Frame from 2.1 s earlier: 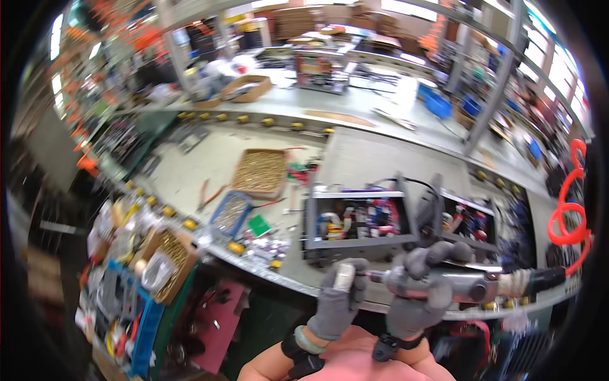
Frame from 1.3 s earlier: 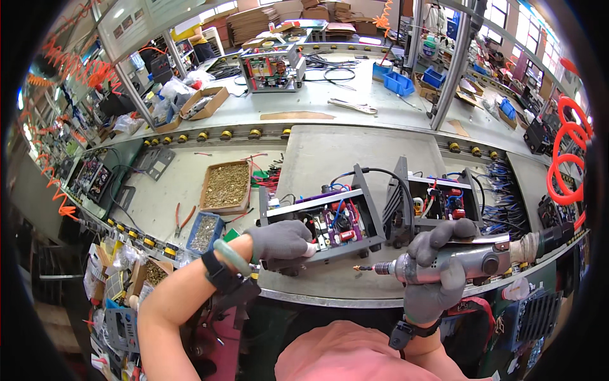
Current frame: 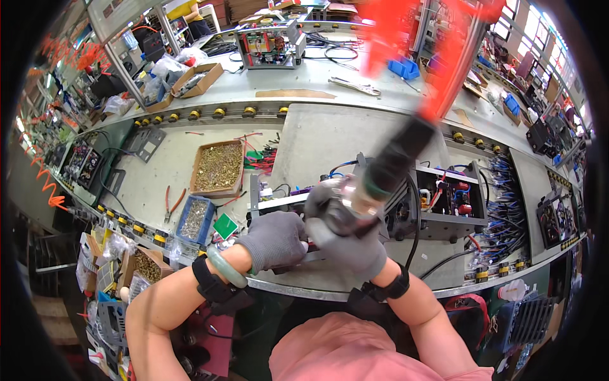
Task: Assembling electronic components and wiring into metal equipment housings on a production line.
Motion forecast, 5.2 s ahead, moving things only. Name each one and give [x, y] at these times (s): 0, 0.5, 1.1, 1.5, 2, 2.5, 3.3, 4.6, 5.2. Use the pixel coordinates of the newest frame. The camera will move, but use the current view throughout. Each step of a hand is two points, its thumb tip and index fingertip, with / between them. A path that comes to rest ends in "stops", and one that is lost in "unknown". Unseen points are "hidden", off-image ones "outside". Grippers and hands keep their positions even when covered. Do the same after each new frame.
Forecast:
silver pneumatic screwdriver: [357, 205] [374, 196] [507, 289] [504, 275] [525, 295] [540, 275] [542, 266] [533, 283] [527, 283]
open grey metal housing with electronics: [309, 221] [309, 226] [395, 216] stops
left hand: [300, 245]/[297, 245] [280, 220]/[284, 213] [403, 260]/[406, 269] [402, 242]/[403, 264] [425, 238]/[432, 251] [443, 231]/[448, 241] [441, 226]/[442, 246] [440, 224]/[448, 235] [440, 216]/[452, 224]
right hand: [306, 223]/[312, 197] [317, 227]/[318, 191] [483, 275]/[505, 252] [480, 262]/[500, 241] [508, 279]/[514, 253] [535, 274]/[545, 248] [523, 271]/[539, 237] [526, 304]/[546, 258] [528, 300]/[540, 254]

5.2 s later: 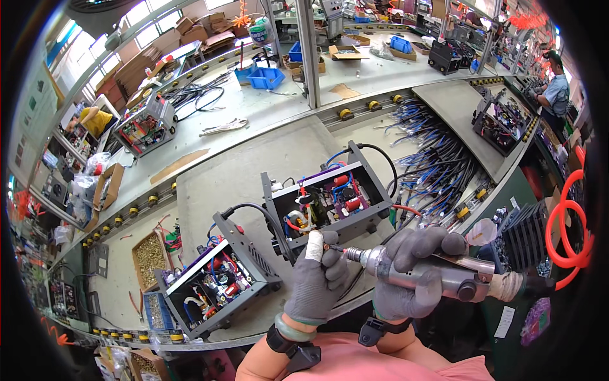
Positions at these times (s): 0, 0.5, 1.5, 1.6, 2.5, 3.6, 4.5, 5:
silver pneumatic screwdriver: [450, 277] [450, 277] [465, 220] [462, 211] [361, 149] [452, 269] [457, 275] [460, 251]
left hand: [313, 234]/[332, 235] [307, 237]/[328, 239] [311, 219]/[301, 208] [311, 221]/[300, 210] [311, 212]/[308, 203] [313, 259]/[334, 260] [317, 268]/[332, 269] [293, 223]/[288, 217]
right hand: [462, 296]/[459, 230] [461, 292]/[462, 235] [436, 214]/[453, 180] [432, 202]/[449, 169] [324, 156]/[327, 144] [426, 285]/[453, 218] [439, 298]/[457, 242] [449, 256]/[456, 204]

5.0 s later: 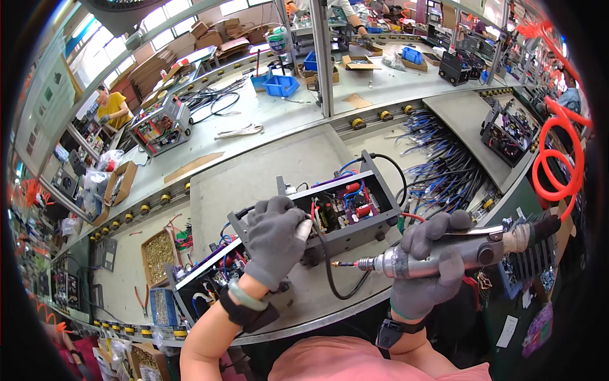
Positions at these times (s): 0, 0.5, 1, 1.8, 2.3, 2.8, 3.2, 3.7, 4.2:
silver pneumatic screwdriver: [462, 251] [460, 239] [459, 232] [390, 196] [380, 162] [259, 269] [156, 324] [168, 297] [128, 278]
open grey metal housing with electronics: [338, 210] [339, 207] [339, 206] [336, 209] [342, 213] hidden hidden hidden [263, 240]
small brass screw: [336, 264] [349, 254] [351, 245] hidden hidden hidden hidden hidden hidden
left hand: [305, 224]/[300, 218] [307, 237]/[306, 230] [314, 238]/[308, 237] [326, 239]/[325, 235] [336, 227]/[331, 212] [163, 315]/[161, 311] [170, 302]/[171, 298] [167, 299]/[168, 302] [144, 312]/[151, 306]
right hand: [451, 254]/[459, 207] [440, 243]/[453, 203] [435, 236]/[449, 195] [339, 201]/[346, 182] [359, 177]/[359, 156] [277, 273]/[236, 228] [168, 337]/[135, 296] [171, 310]/[151, 266] [129, 298]/[121, 246]

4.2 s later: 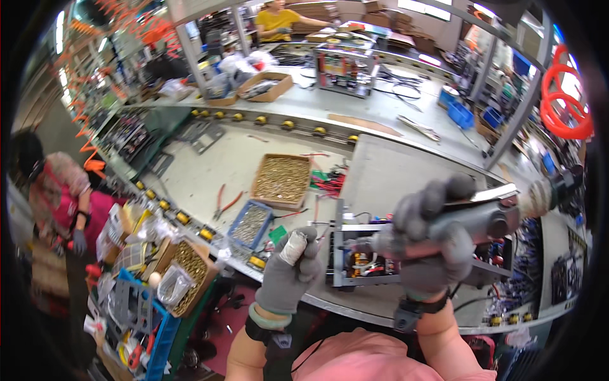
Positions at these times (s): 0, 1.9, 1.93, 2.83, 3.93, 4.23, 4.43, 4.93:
silver pneumatic screwdriver: [474, 219] [358, 177] [357, 177] [361, 174] [392, 187] [474, 184] [483, 213] [536, 286]
open grey metal housing with electronics: [381, 252] [386, 252] [385, 252] [382, 251] [392, 255] [392, 256] [390, 252] [396, 250]
left hand: [291, 233]/[308, 233] [352, 239]/[337, 226] [353, 239]/[338, 227] [358, 242]/[342, 223] [365, 243]/[348, 227] [357, 226]/[351, 223] [358, 219]/[351, 217] [254, 220]/[251, 217]
right hand: [457, 239]/[447, 177] [325, 196]/[329, 174] [322, 196]/[329, 175] [329, 193]/[329, 174] [342, 199]/[350, 172] [433, 193]/[443, 142] [469, 221]/[470, 172] [527, 291]/[532, 263]

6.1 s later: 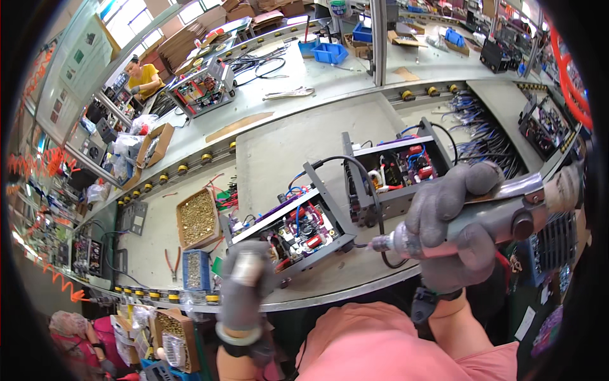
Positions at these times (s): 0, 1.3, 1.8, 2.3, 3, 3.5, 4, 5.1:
silver pneumatic screwdriver: [490, 217] [524, 112] [391, 76] [358, 85] [364, 69] [384, 173] [358, 183] [498, 175]
left hand: [252, 258]/[261, 249] [357, 161]/[354, 155] [365, 173]/[353, 153] [359, 173]/[352, 158] [358, 175]/[338, 142] [305, 214]/[283, 187] [285, 216]/[288, 199] [284, 244]/[279, 215]
right hand: [460, 236]/[465, 159] [474, 159]/[474, 109] [356, 94]/[354, 79] [329, 111]/[328, 98] [328, 92]/[329, 82] [353, 207]/[353, 166] [341, 210]/[339, 173] [468, 217]/[475, 182]

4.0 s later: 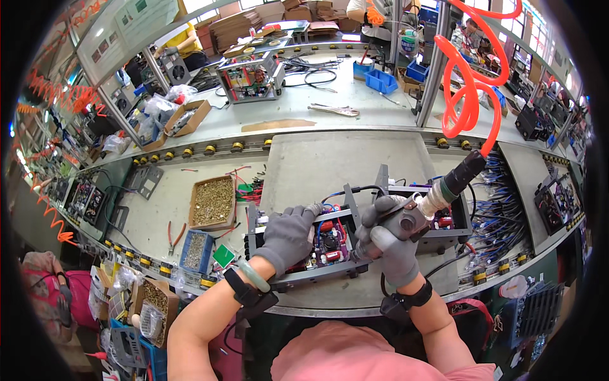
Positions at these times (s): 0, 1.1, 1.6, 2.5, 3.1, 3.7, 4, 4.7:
silver pneumatic screwdriver: [411, 219] [503, 253] [528, 297] [524, 295] [526, 318] [492, 298] stops
open grey metal housing with electronics: [306, 243] [315, 241] [312, 241] [312, 241] [312, 241] [312, 241] [312, 241] [144, 222]
open grey metal housing with electronics: [426, 210] [426, 210] [423, 213] [412, 216] [418, 220] [419, 216] [419, 216] [216, 214]
large grey conveyor pallet: [354, 211] [354, 211] [354, 211] [354, 211] [354, 211] [354, 211] [354, 205] [211, 207]
left hand: [308, 226]/[315, 211] [303, 252]/[305, 224] [433, 204]/[433, 185] [428, 198]/[429, 185] [414, 239]/[426, 206] [460, 282]/[472, 264] [447, 272]/[447, 268] [289, 270]/[295, 260]
right hand: [371, 236]/[378, 203] [473, 268]/[487, 240] [492, 302]/[508, 285] [489, 298]/[499, 286] [502, 317]/[513, 309] [467, 305]/[476, 297] [446, 334]/[448, 326] [382, 284]/[382, 276]

